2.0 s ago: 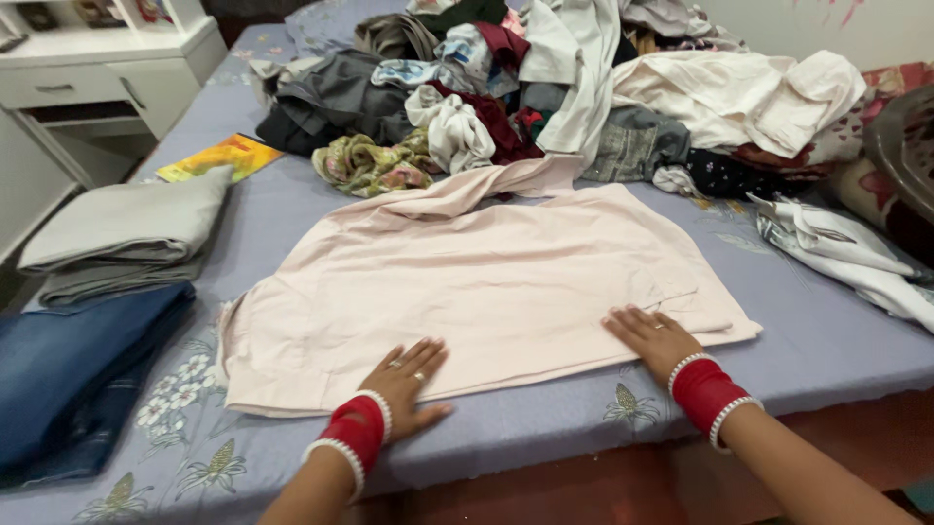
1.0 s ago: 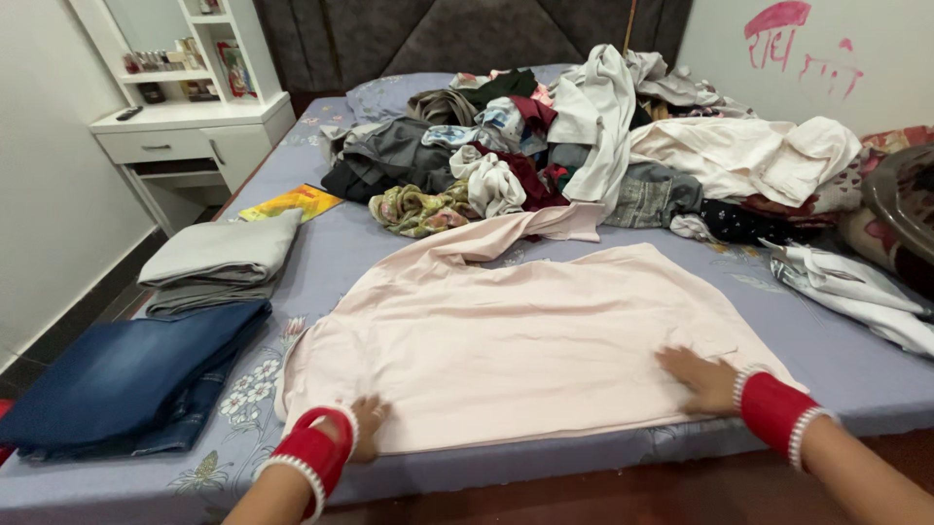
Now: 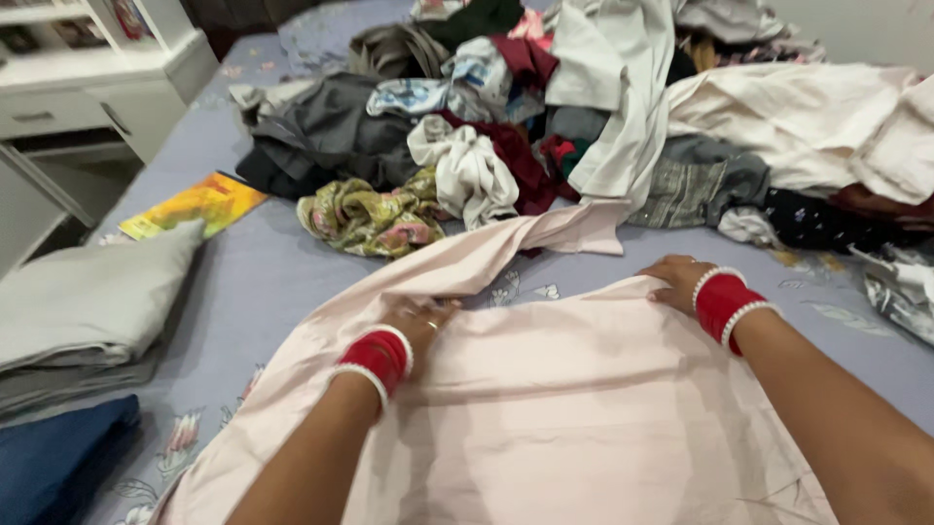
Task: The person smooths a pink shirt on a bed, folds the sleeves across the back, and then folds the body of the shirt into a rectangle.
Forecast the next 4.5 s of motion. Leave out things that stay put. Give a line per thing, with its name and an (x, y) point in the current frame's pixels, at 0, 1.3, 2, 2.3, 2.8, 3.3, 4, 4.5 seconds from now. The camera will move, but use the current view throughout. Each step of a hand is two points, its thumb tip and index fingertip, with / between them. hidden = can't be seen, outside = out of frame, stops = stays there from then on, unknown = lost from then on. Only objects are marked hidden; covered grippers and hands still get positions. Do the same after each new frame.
pale pink long-sleeved shirt: (525, 401) (536, 387) (510, 398) (510, 398) (508, 410) (514, 414) (525, 426) (528, 445)
left hand: (410, 359)/(454, 300) (499, 381)/(506, 344) (377, 351)/(356, 326) (346, 353)/(312, 323) (292, 340)/(278, 338) (310, 363)/(287, 334) (257, 393)/(220, 406) (349, 419)/(345, 406)
right hand: (654, 296)/(645, 273) (651, 264)/(667, 236) (621, 303)/(641, 268) (410, 438)/(394, 402) (399, 421)/(392, 377) (409, 414)/(409, 388) (410, 417)/(398, 380) (416, 410)/(408, 376)

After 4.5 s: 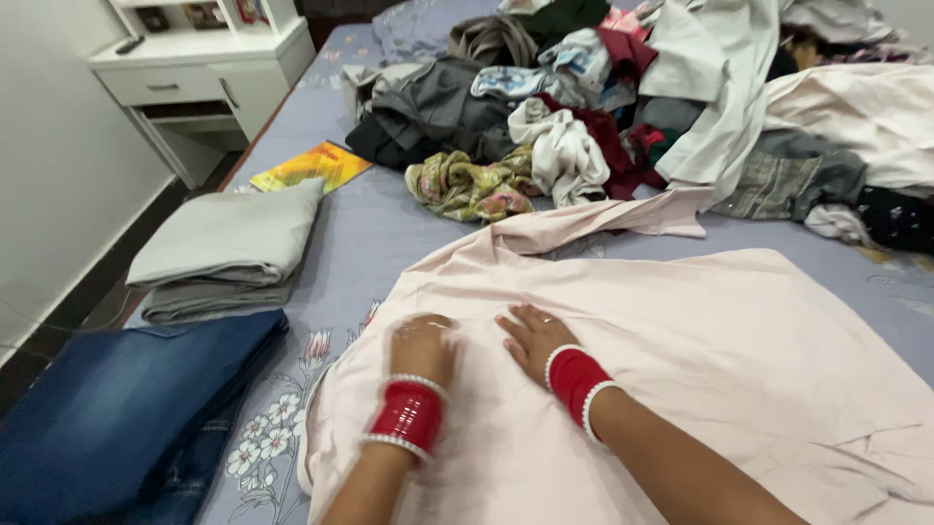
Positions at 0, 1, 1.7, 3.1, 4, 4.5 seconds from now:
pale pink long-sleeved shirt: (606, 386) (615, 341) (619, 376) (606, 426) (602, 411) (602, 411)
left hand: (453, 338)/(449, 328) (534, 278)/(559, 241) (491, 299)/(498, 289) (610, 375)/(599, 342) (617, 378)/(585, 327) (602, 375)/(582, 326)
right hand: (505, 343)/(498, 315) (765, 243)/(785, 242) (852, 294)/(852, 292) (895, 315)/(872, 349) (733, 308)/(748, 286) (830, 353)/(853, 328)

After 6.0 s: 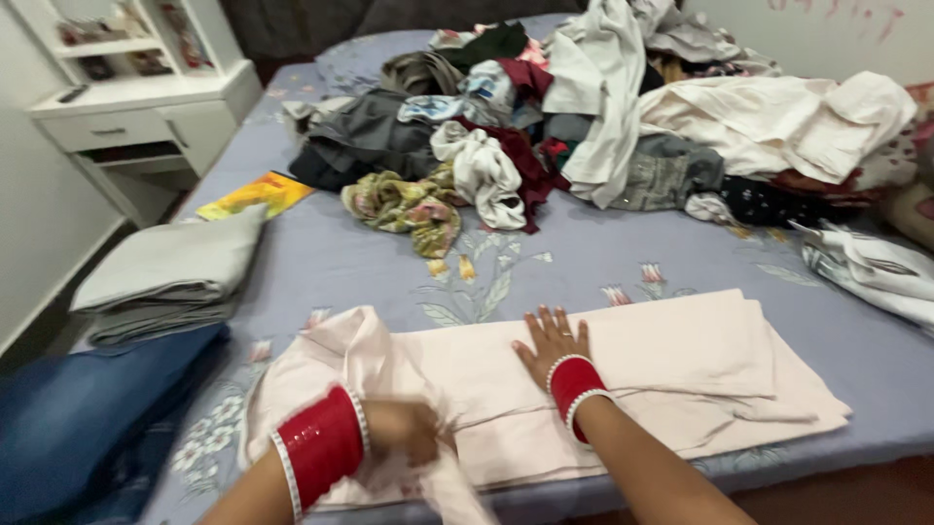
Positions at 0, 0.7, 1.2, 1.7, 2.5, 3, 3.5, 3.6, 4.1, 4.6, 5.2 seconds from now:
pale pink long-sleeved shirt: (525, 394) (522, 403) (533, 403) (527, 407) (502, 402) stops
left hand: (425, 456)/(419, 463) (319, 339)/(279, 374) (320, 368)/(305, 366) (318, 353)/(325, 339) (343, 318)/(342, 299) (435, 363)/(398, 338) (450, 359)/(407, 334) (497, 361)/(463, 326) (518, 363)/(490, 328) (517, 362)/(487, 327) (510, 385)/(493, 340)
right hand: (514, 344)/(528, 312) (469, 382)/(456, 355) (461, 393)/(458, 352) (461, 392)/(457, 350) (460, 390)/(457, 348) (507, 364)/(518, 328) (643, 333)/(677, 302) (548, 364)/(558, 327) (712, 331)/(727, 309) (564, 356)/(566, 320) (493, 358)/(497, 329)

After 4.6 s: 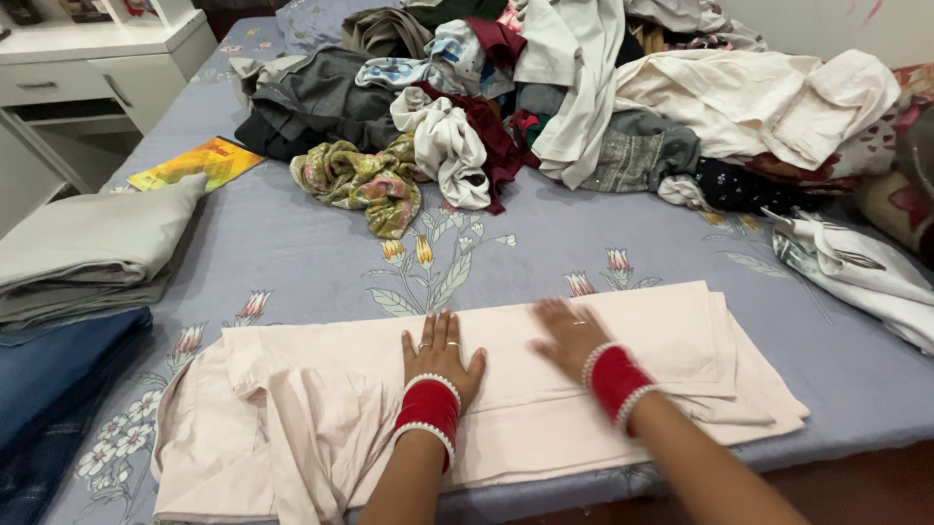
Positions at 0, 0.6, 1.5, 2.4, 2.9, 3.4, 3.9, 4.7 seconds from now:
left hand: (480, 352)/(451, 314) (474, 375)/(457, 327) (340, 352)/(310, 320) (272, 354)/(262, 328) (271, 351)/(257, 328) (457, 346)/(442, 314) stops
right hand: (532, 344)/(536, 305) (458, 345)/(464, 314) (388, 384)/(386, 344) (280, 365)/(273, 337) (406, 355)/(422, 316) (573, 332)/(586, 301) (530, 336)/(549, 295) (547, 309)/(573, 277)

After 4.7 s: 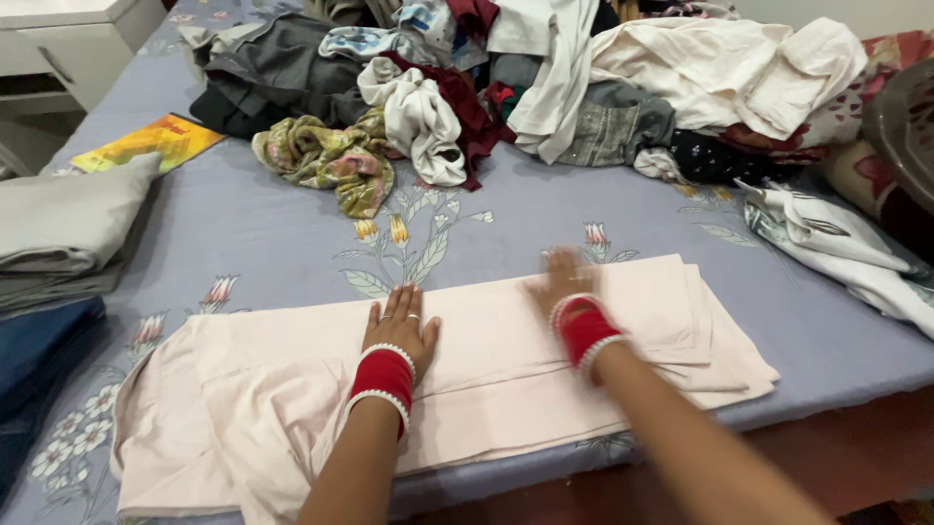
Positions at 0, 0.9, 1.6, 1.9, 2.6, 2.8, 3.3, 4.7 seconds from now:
pale pink long-sleeved shirt: (438, 382) (438, 382) (431, 397) (438, 405) (439, 393) (442, 386) (452, 384) (452, 379)
left hand: (433, 318)/(415, 286) (357, 348)/(374, 326) (235, 329)/(293, 347) (228, 325)/(283, 373) (265, 331)/(251, 360) (261, 367)/(242, 350) (261, 335)/(254, 331) (261, 321)/(260, 329)
right hand: (527, 284)/(553, 251) (557, 310)/(581, 276) (292, 463)/(306, 457) (328, 472)/(341, 458) (593, 335)/(595, 298) (627, 319)/(623, 299) (718, 295)/(706, 275) (411, 458)/(398, 447)

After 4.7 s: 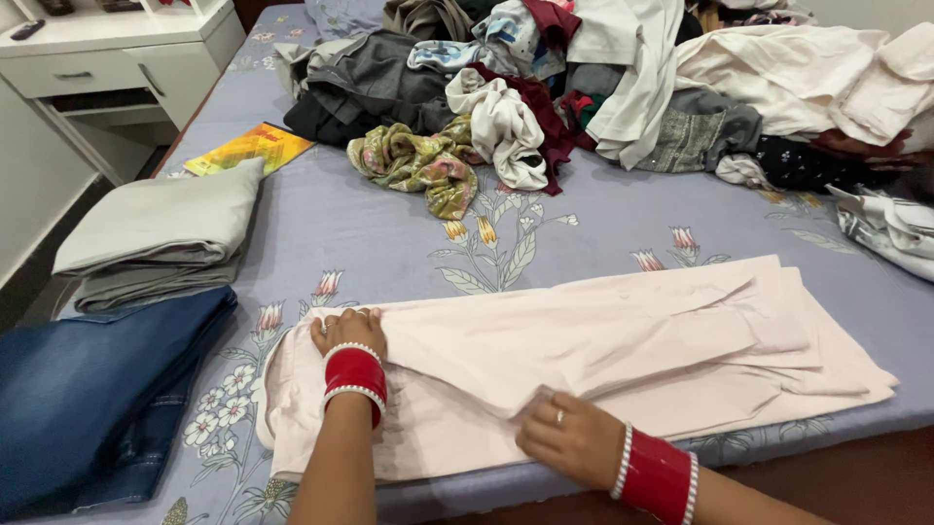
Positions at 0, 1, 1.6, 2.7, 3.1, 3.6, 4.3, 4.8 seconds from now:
pale pink long-sleeved shirt: (562, 372) (566, 373) (550, 376) (549, 368) (539, 362) (554, 374) (554, 374) (548, 368)
left hand: (375, 314)/(369, 322) (383, 311)/(373, 318) (376, 312)/(368, 317) (552, 414)/(531, 339) (546, 397)/(521, 328) (459, 330)/(430, 300) (430, 320)/(389, 299) (362, 321)/(355, 318)
right hand: (535, 441)/(524, 430) (526, 378)/(527, 365) (543, 392)/(546, 387) (755, 309)/(771, 285) (753, 298)/(768, 282) (662, 292)/(666, 256) (691, 292)/(695, 275) (705, 268)/(708, 268)

